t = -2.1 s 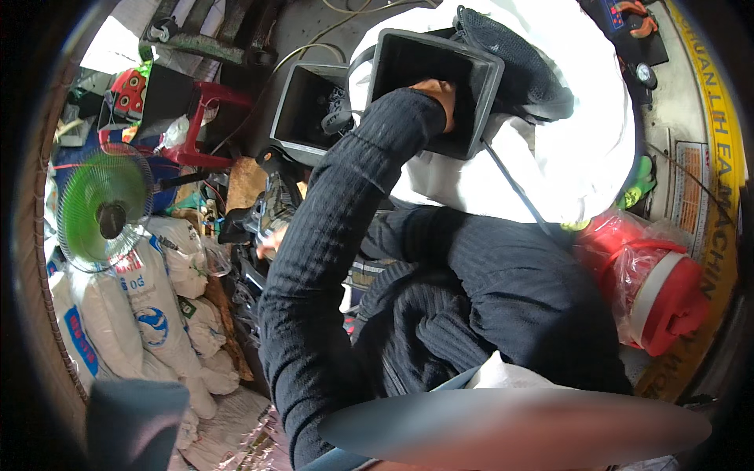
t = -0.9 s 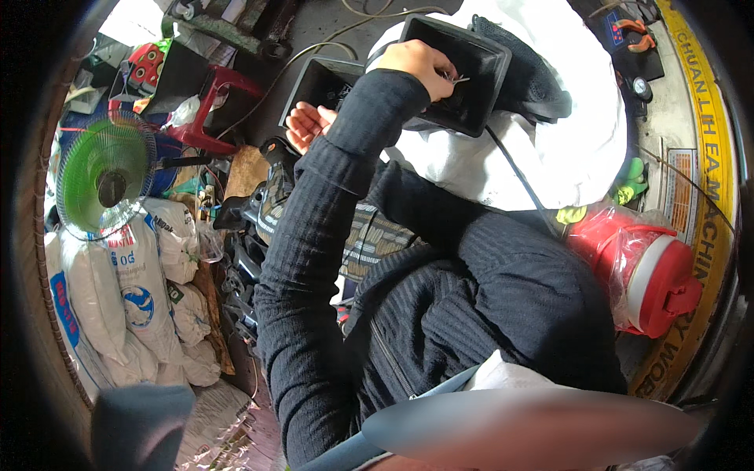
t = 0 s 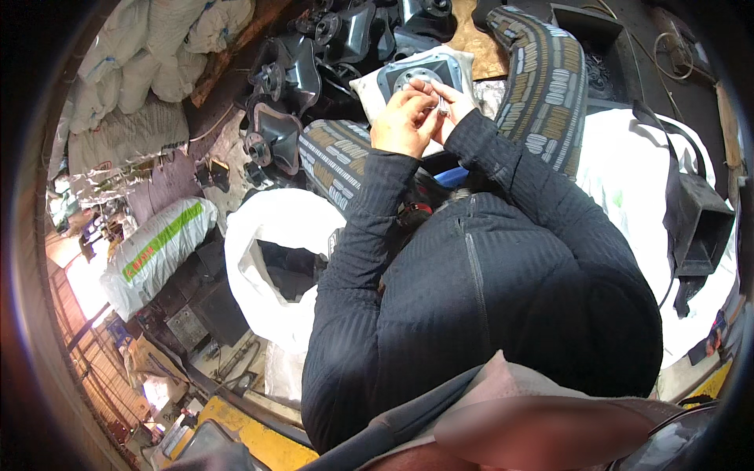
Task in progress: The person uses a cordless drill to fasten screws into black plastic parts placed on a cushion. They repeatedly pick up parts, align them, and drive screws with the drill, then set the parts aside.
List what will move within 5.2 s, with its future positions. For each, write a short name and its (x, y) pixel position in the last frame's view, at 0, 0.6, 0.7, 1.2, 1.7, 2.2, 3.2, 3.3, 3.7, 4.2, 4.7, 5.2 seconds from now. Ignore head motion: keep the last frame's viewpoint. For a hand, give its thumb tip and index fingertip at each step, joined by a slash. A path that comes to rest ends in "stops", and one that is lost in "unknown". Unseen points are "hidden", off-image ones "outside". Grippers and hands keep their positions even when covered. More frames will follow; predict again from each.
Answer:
blue and red cordless drill: (413, 213) (413, 213) (413, 213) (413, 213) (413, 213) (413, 213) (413, 213) (413, 213) (382, 184) (343, 106) (347, 96) (355, 97)
black plastic horn with flange: (422, 78) (418, 92) (417, 90) (417, 98) (414, 95) (413, 94) (413, 92) (418, 92) (417, 91) (419, 88) stops
left hand: (434, 113)/(432, 102) (393, 96)/(385, 93) (394, 94)/(387, 89) (394, 99)/(383, 90) (385, 86)/(384, 82) (381, 85)/(383, 82) (384, 95)/(374, 87) (375, 143)/(371, 117) (390, 196)/(384, 163) (360, 134)/(355, 106) (357, 118)/(360, 87) (367, 115)/(367, 95)
right hand: (434, 82)/(412, 85) (429, 89)/(438, 97) (426, 87)/(432, 96) (412, 84)/(424, 90) (405, 70)/(415, 77) (404, 66)/(410, 71) (412, 81)/(434, 91) (416, 81)/(438, 91) (417, 84)/(436, 92) (416, 85)/(436, 93) stops

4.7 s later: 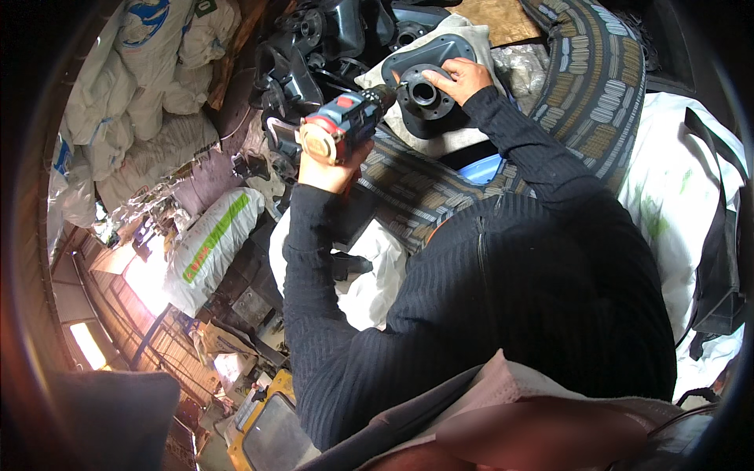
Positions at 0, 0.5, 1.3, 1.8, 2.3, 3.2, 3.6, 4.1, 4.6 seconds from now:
blue and red cordless drill: (344, 122) (356, 115) (356, 156) (392, 181) (361, 169) (382, 199) (365, 163) (370, 148) (378, 155)
handful of silver screws: hidden hidden (480, 89) (476, 101) (471, 119) (480, 138) hidden hidden hidden
left hand: (363, 140)/(356, 108) (371, 137)/(370, 109) (381, 178)/(378, 152) (420, 207)/(415, 179) (393, 194)/(383, 170) (398, 202)/(397, 180) (380, 188)/(373, 161) (376, 177)/(369, 155) (382, 175)/(378, 150)
right hand: (425, 78)/(449, 79) (427, 82)/(450, 84) (474, 65)/(448, 60) (476, 74)/(444, 70) (444, 94)/(429, 96) (455, 109)/(444, 114) (453, 79)/(456, 80) (447, 93)/(455, 99) (445, 95)/(454, 100)

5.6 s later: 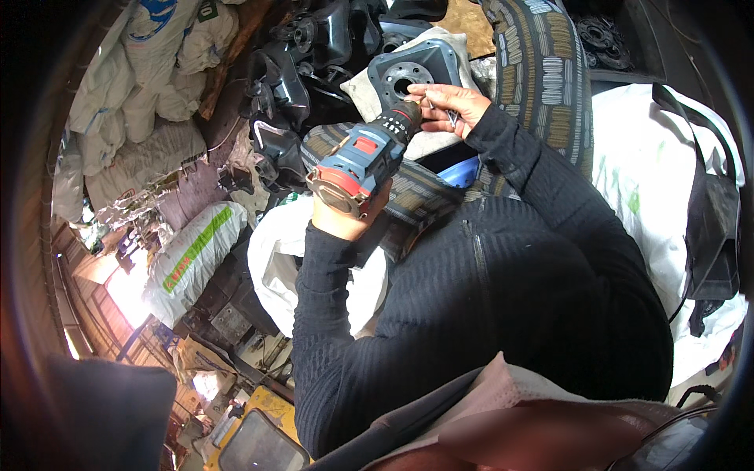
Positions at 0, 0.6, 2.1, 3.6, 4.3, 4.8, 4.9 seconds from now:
blue and red cordless drill: (363, 160) (367, 169) (390, 140) (412, 172) (382, 149) (363, 133) (367, 134)
handful of silver screws: (451, 117) (449, 117) hidden (448, 108) (448, 100) stops
left hand: (388, 179)/(386, 159) (390, 190)/(384, 166) (384, 164)/(391, 135) (410, 190)/(400, 139) (390, 167)/(384, 129) (384, 151)/(381, 124) (386, 153)/(381, 126)
right hand: (433, 89)/(413, 88) (428, 89)/(422, 93) (423, 93)/(426, 97) (437, 81)/(420, 85) (437, 79)/(423, 80) stops

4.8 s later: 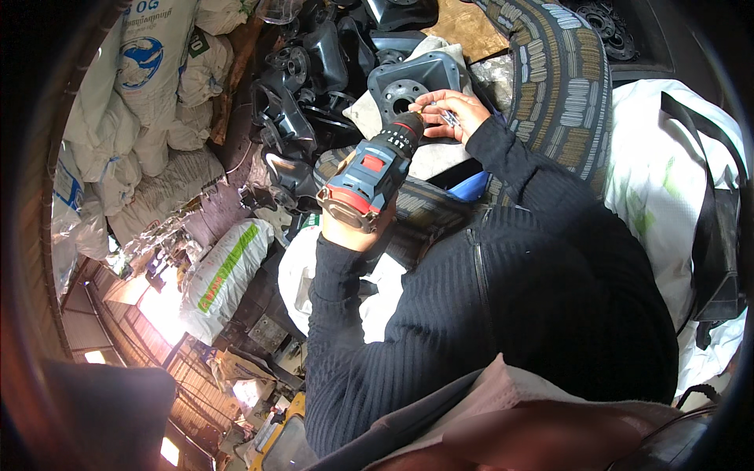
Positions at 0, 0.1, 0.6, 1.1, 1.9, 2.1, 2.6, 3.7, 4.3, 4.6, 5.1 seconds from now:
blue and red cordless drill: (369, 175) (373, 175) (372, 183) (379, 187) (369, 181) (365, 162) (363, 131) (426, 209) (438, 243) stops
black plastic horn with flange: (410, 93) (410, 93) (410, 93) (410, 93) (410, 93) (410, 93) (414, 96) (422, 83) (283, 106) (283, 96) (315, 78)
handful of silver screws: (450, 118) (449, 119) (437, 128) (435, 130) (445, 132) hidden hidden hidden hidden hidden hidden
left hand: (391, 191)/(385, 165) (393, 192)/(385, 166) (391, 205)/(383, 177) (389, 213)/(375, 173) (388, 214)/(373, 170) (383, 188)/(368, 158) (367, 156)/(362, 129) (428, 238)/(395, 192) (368, 274)/(359, 270) (368, 247)/(363, 247) (352, 264)/(351, 266)
right hand: (438, 101)/(421, 100) (437, 104)/(418, 102) (427, 119)/(404, 113) (426, 119)/(403, 115) (436, 118)/(413, 100) (452, 92)/(438, 91) (420, 107)/(424, 109) (432, 79)/(436, 81) (257, 89)/(277, 85) (265, 83)/(280, 77) (466, 21)/(443, 21)

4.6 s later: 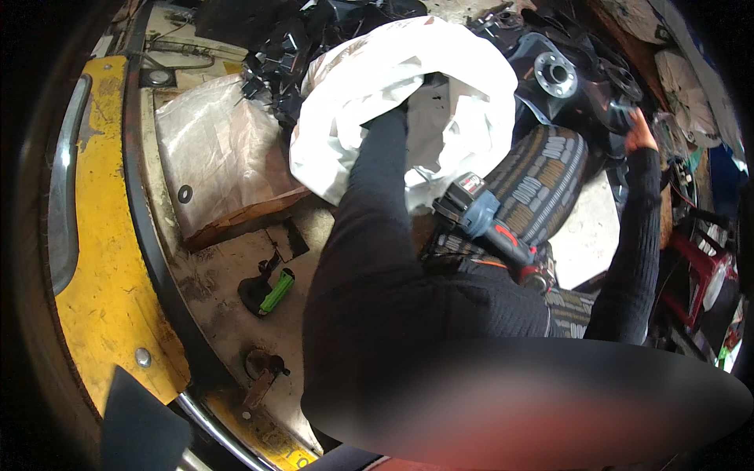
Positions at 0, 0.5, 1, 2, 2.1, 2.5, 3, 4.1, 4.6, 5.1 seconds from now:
blue and red cordless drill: (495, 233) (495, 233) (495, 233) (495, 233) (495, 233) (495, 233) (495, 233) (535, 216) (556, 234) (576, 214)
black plastic horn with flange: (610, 97) (614, 132) hidden hidden hidden hidden hidden hidden hidden hidden
black plastic horn: hidden hidden (629, 316) (589, 255) (589, 255) (589, 255) (587, 246) (613, 268) stops
black round flange ring: hidden hidden hidden hidden hidden (609, 355) (591, 243) (601, 252) stops
left hand: (421, 114)/(413, 104) (421, 105)/(411, 100) (576, 84)/(542, 85) (557, 194)/(563, 187) (559, 200)/(566, 194) (564, 215)/(573, 207) (572, 221)/(580, 210) (537, 255)/(571, 246) (565, 273)/(590, 268) (584, 258)/(600, 259)
right hand: (641, 113)/(628, 111) (628, 271)/(624, 248) (624, 265)/(625, 250) (575, 321)/(578, 329) (577, 327)/(577, 335) (609, 354)/(599, 359) (597, 248)/(585, 249) (599, 276)/(605, 259) (601, 266)/(606, 254) (594, 266)/(585, 256)

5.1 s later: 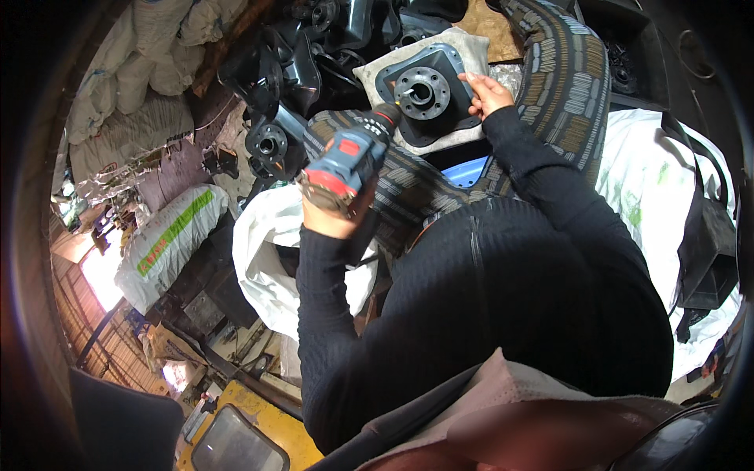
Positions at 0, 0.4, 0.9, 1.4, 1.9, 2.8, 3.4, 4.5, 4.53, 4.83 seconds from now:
blue and red cordless drill: (348, 159) (346, 124) (331, 114) (338, 110) (352, 107) (374, 158) (380, 163) (388, 186) (387, 184) (367, 179)
handful of silver screws: hidden hidden hidden hidden hidden (465, 98) (450, 95) (441, 115) (440, 118) hidden
left hand: (375, 170)/(377, 146) (356, 151)/(352, 125) (350, 142)/(339, 106) (354, 139)/(344, 107) (355, 135)/(349, 110) (398, 188)/(389, 155) (406, 186)/(396, 156) (398, 201)/(393, 172) (396, 203)/(391, 174) (380, 190)/(385, 176)
right hand: (462, 77)/(456, 83) (428, 83)/(439, 88) (409, 67)/(420, 73) (410, 71)/(426, 79) (422, 83)/(438, 85) (459, 86)/(443, 69) (448, 82)/(436, 69) (436, 101)/(419, 92) (434, 103)/(417, 94) (452, 79)/(437, 76)

